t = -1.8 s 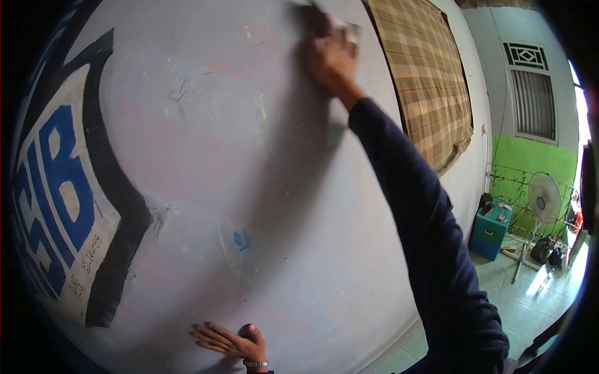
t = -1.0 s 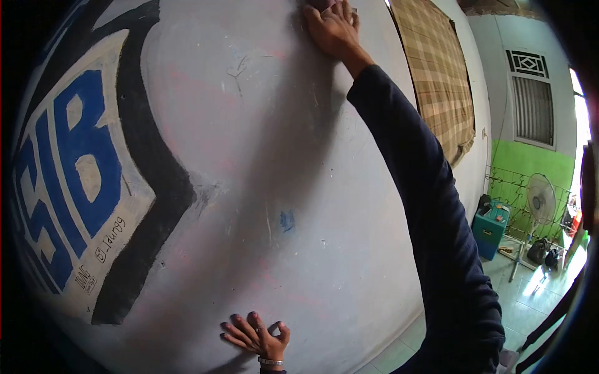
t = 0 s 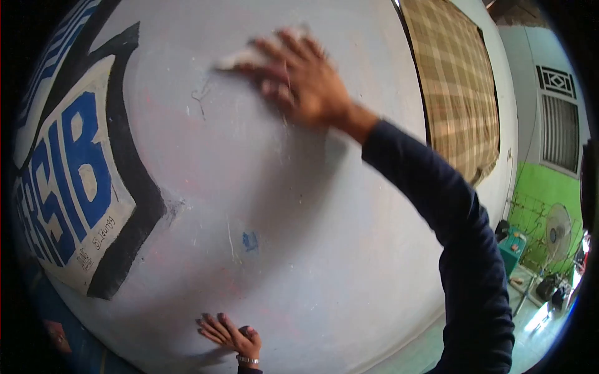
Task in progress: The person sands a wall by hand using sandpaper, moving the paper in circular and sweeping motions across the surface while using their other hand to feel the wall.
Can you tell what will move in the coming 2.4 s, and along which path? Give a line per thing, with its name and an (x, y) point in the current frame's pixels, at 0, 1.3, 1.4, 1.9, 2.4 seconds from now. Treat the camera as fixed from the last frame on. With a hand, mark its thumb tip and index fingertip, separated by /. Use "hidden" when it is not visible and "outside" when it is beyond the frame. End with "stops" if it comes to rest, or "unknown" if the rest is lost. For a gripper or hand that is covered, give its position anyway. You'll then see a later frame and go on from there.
sheet of sandpaper with white printed backing: (276, 59) (256, 57) (255, 54) (257, 60) (259, 67)
left hand: (247, 324)/(219, 310) (180, 336)/(151, 322) (184, 335)/(155, 321) (184, 343)/(156, 327) (243, 337)/(207, 314)
right hand: (267, 87)/(247, 63) (250, 75)/(241, 43) (256, 73)/(245, 39) (307, 41)/(317, 23) (258, 99)/(235, 69)

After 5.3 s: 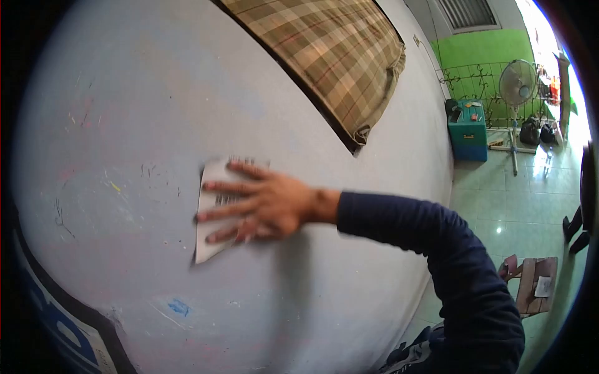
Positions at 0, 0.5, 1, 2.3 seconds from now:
sheet of sandpaper with white printed backing: hidden (243, 58) (208, 212) (168, 166)

